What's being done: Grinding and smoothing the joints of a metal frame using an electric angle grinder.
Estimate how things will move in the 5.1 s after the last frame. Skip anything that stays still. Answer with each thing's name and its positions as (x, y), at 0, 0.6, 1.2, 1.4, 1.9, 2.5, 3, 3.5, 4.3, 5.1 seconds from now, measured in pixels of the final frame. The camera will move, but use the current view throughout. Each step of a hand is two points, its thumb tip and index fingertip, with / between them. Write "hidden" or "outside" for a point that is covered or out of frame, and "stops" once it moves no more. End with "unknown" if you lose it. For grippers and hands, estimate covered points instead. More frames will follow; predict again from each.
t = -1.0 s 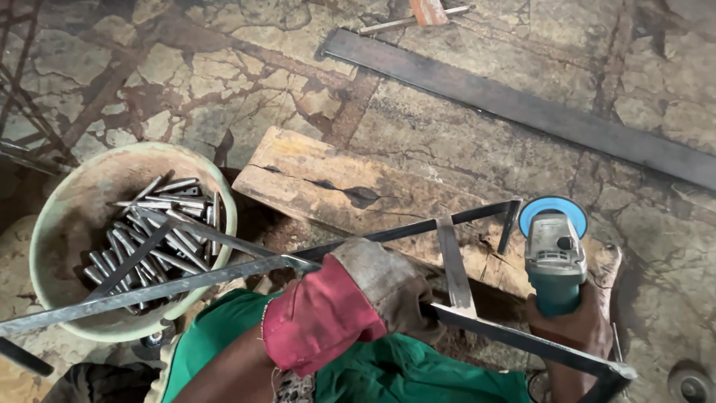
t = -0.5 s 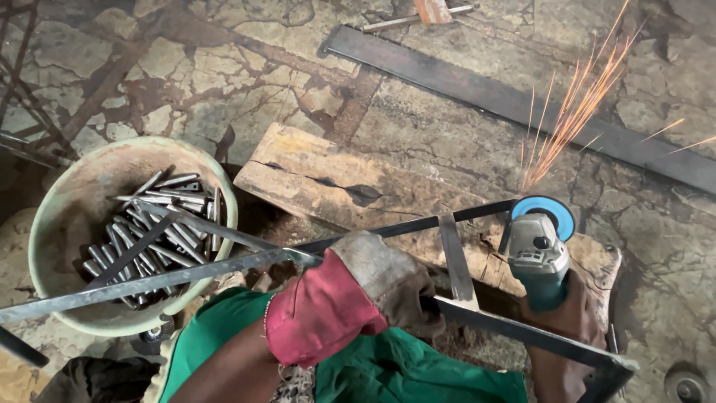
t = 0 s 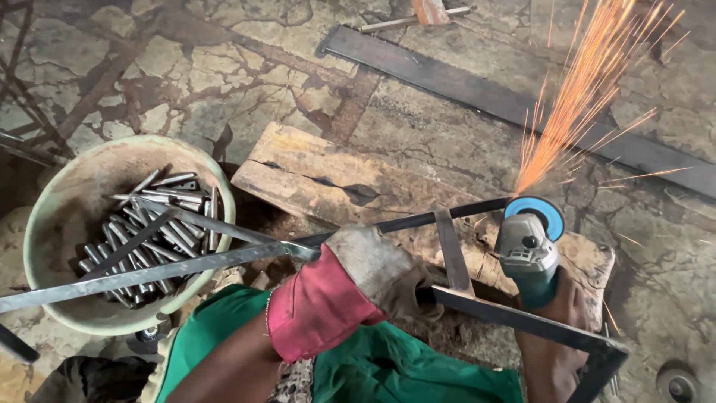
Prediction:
angle grinder with blue disc: (529, 253) (560, 245) (543, 252) (547, 241) (536, 237) (555, 270) (558, 285) (517, 290) (576, 275) (537, 258)
welded metal frame: (289, 249) (286, 251) (288, 244) (289, 244) (287, 241) (290, 245) (291, 249) (295, 206) (298, 186) (255, 179)
left hand: (418, 296)/(408, 288) (419, 302)/(405, 285) (433, 304)/(412, 277) (432, 305)/(412, 276) (431, 304)/(409, 276) (433, 312)/(404, 282) (407, 304)/(402, 263) (410, 211)/(412, 196) (409, 203)/(410, 142) (355, 178)/(335, 183)
right hand: (520, 295)/(559, 266) (534, 283)/(578, 263) (522, 292)/(561, 268) (523, 285)/(562, 265) (520, 282)/(559, 258) (525, 299)/(543, 277) (546, 320)/(547, 307) (520, 340)/(550, 295) (545, 311)/(570, 291) (526, 299)/(559, 264)

